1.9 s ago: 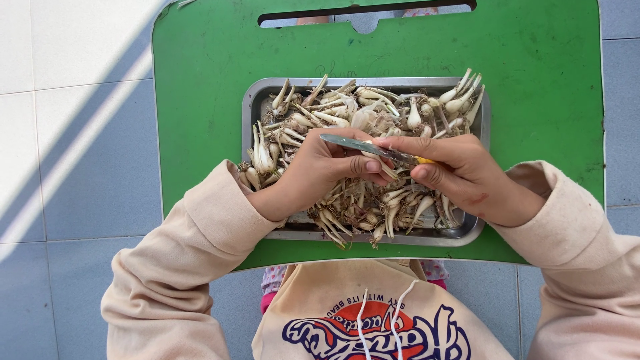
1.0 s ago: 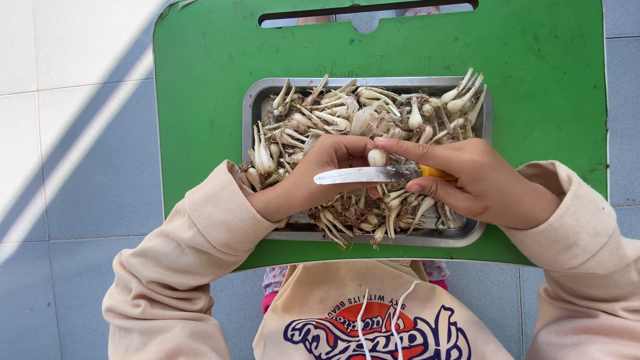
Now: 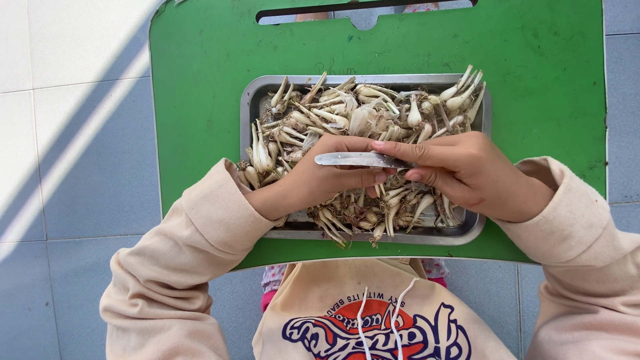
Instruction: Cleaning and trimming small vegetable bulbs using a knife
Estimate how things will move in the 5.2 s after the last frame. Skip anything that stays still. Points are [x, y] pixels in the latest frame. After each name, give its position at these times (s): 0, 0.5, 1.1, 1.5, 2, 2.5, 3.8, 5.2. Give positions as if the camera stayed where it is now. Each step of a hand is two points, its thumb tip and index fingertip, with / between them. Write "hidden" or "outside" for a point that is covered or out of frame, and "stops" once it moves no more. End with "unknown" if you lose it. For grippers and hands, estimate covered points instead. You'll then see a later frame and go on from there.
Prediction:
yellow-handled knife: [396, 162] [397, 172] [408, 149] [408, 155] [408, 141] [399, 168] [397, 168] [415, 143]
left hand: [385, 178]/[393, 170] [386, 183]/[390, 176] [383, 179]/[399, 164] [377, 158]/[396, 141] [379, 166]/[400, 156] [385, 166]/[399, 179] [375, 168]/[394, 178] [378, 162]/[398, 151]
right hand: [409, 175]/[380, 147] [410, 182]/[379, 152] [423, 166]/[398, 135] [423, 168]/[407, 126] [421, 158]/[400, 124] [414, 177]/[383, 147] [409, 179]/[387, 152] [429, 161]/[423, 129]

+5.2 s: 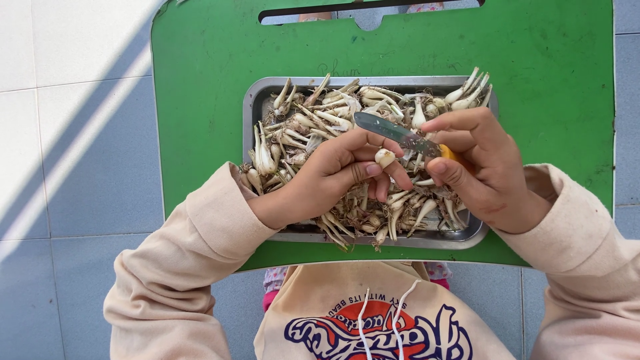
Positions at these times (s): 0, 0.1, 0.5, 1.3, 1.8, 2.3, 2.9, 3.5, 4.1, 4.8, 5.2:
yellow-handled knife: [420, 145] [415, 156] [403, 171] [394, 174] [403, 171] [429, 140] [401, 165] [400, 180] [399, 192] [396, 192] [443, 155]
small white bulb with stem: [384, 158] [386, 161] [387, 159] [382, 160] [392, 161] [382, 152] [382, 143] [387, 167] [391, 182] [391, 181] [389, 176]
left hand: [381, 163]/[402, 153] [383, 164]/[399, 155] [377, 165]/[398, 176] [377, 164]/[399, 172] [380, 169]/[397, 177] [380, 158]/[391, 145] [368, 150]/[374, 140] [382, 170]/[379, 166] [393, 187]/[393, 179] [381, 182]/[385, 182] [381, 177]/[394, 176]
right hand: [433, 163]/[428, 130] [428, 174]/[417, 127] [415, 184]/[394, 149] [403, 185]/[390, 155] [417, 187]/[403, 146] [445, 167]/[438, 108] [418, 185]/[402, 124] [416, 201]/[406, 161] [400, 207]/[396, 179] [420, 208]/[403, 179] [451, 181]/[458, 139]

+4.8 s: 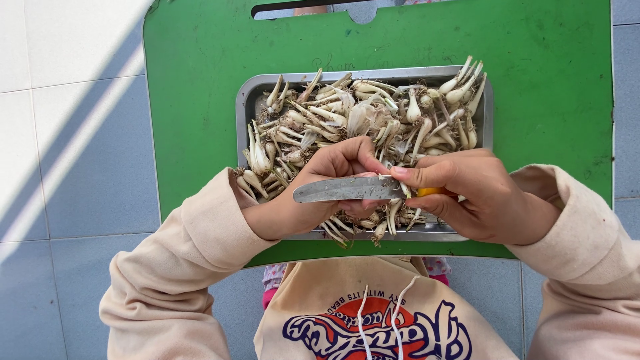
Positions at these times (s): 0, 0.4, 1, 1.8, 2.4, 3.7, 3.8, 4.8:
yellow-handled knife: [391, 188] [437, 148] [402, 175] [417, 139] [395, 169] [389, 167] [388, 171] [382, 158]
small white bulb with stem: [385, 177] [382, 172] [382, 162] [382, 163] [386, 153] [370, 149] [370, 150] [367, 142]
left hand: [374, 178]/[379, 178] [375, 173]/[388, 171] [376, 177]/[371, 163] [373, 169]/[386, 154] [378, 176]/[377, 157] [361, 150]/[383, 124] [360, 148]/[383, 123] [362, 143]/[380, 117]
right hand: [415, 203]/[397, 175] [446, 175]/[451, 132] [421, 194]/[397, 151] [441, 156]/[408, 150] [419, 184]/[396, 134] [409, 187]/[383, 145] [410, 187]/[384, 146] [406, 176]/[383, 142]

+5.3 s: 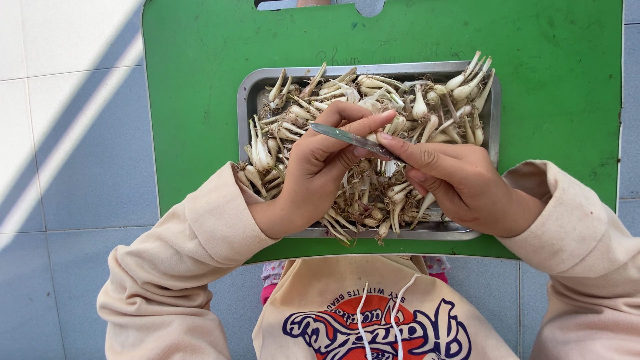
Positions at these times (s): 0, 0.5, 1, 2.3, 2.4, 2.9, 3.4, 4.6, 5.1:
yellow-handled knife: [386, 153] [385, 151] [386, 153] [397, 152] [397, 151] [400, 153] [398, 171] [399, 171] [397, 165]
small white bulb with stem: [373, 138] [372, 135] [375, 135] [380, 134] [383, 134] [388, 152] [385, 149] [375, 151] [370, 147]
left hand: [369, 142]/[387, 115] [367, 139]/[388, 108] [370, 144]/[389, 109] [370, 150]/[380, 123] [371, 152]/[381, 124] [383, 168]/[387, 144] [378, 160]/[383, 135] [372, 150]/[378, 139] [361, 143]/[372, 138]
right hand: [416, 168]/[390, 139] [410, 170]/[388, 138] [407, 170]/[384, 138] [416, 172]/[401, 123] [416, 172]/[398, 129] [425, 175]/[409, 145] [418, 186]/[405, 142] [422, 182]/[396, 154] [424, 174]/[393, 153]

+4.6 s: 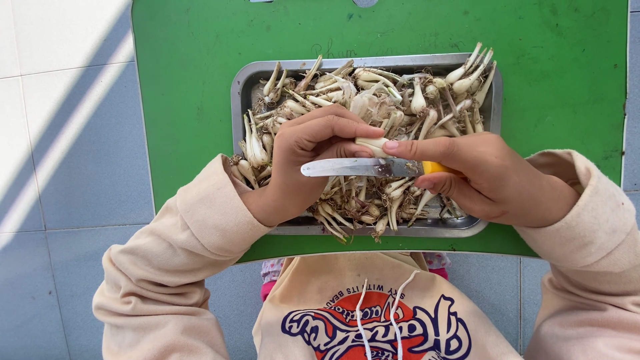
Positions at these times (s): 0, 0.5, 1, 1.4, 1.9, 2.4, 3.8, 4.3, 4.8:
yellow-handled knife: [399, 167] [397, 160] [402, 155] [401, 162] [395, 157] [395, 153] [410, 150] [409, 158] [402, 162]
small white bulb with stem: [374, 146] [369, 142] [371, 140] [370, 143] [367, 136] [374, 132] [388, 165] [391, 164] [385, 149]
left hand: [370, 145]/[377, 134] [360, 138]/[371, 133] [364, 138]/[376, 133] [363, 140]/[375, 132] [371, 147]/[375, 123] [378, 148]/[393, 109] [391, 178]/[388, 172] [385, 173]/[398, 152] [384, 164]/[393, 150]
right hand: [423, 179]/[396, 149] [425, 170]/[392, 149] [430, 168]/[396, 139] [436, 169]/[395, 147] [416, 173]/[389, 139] [411, 169]/[394, 136] [439, 165]/[406, 134] [437, 173]/[403, 138] [424, 177]/[393, 139]

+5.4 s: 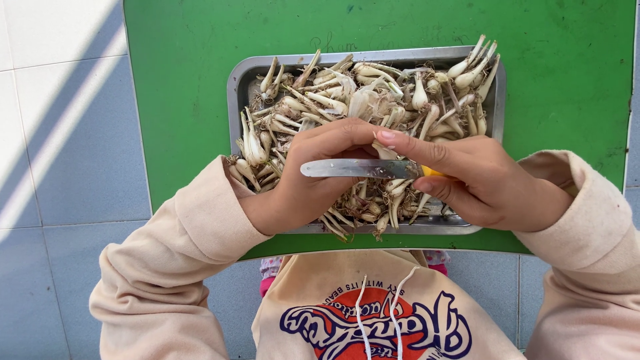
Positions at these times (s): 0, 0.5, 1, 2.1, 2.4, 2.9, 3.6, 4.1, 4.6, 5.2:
yellow-handled knife: [399, 169] [398, 170] [393, 162] [408, 155] [394, 166] [396, 167] [389, 157] [409, 134] [397, 156] [399, 147]
small white bulb with stem: [385, 151] [383, 151] [382, 142] [385, 142] [372, 146] [373, 149] [380, 139] [369, 135] [379, 134] hidden
left hand: [371, 152]/[390, 142] [380, 157]/[387, 141] [383, 166]/[389, 141] [378, 153]/[378, 139] [373, 148]/[371, 142] [369, 149]/[362, 160] [378, 152]/[348, 160] [367, 148]/[356, 139] [370, 151]/[361, 143] [376, 156]/[378, 135]
right hand: [422, 179]/[390, 137] [423, 181]/[392, 135] [416, 174]/[384, 146] [425, 177]/[415, 130] [413, 177]/[385, 150] [414, 178]/[385, 156] [407, 170]/[387, 145] [424, 161]/[419, 125] [413, 177]/[402, 121] [414, 170]/[399, 127]

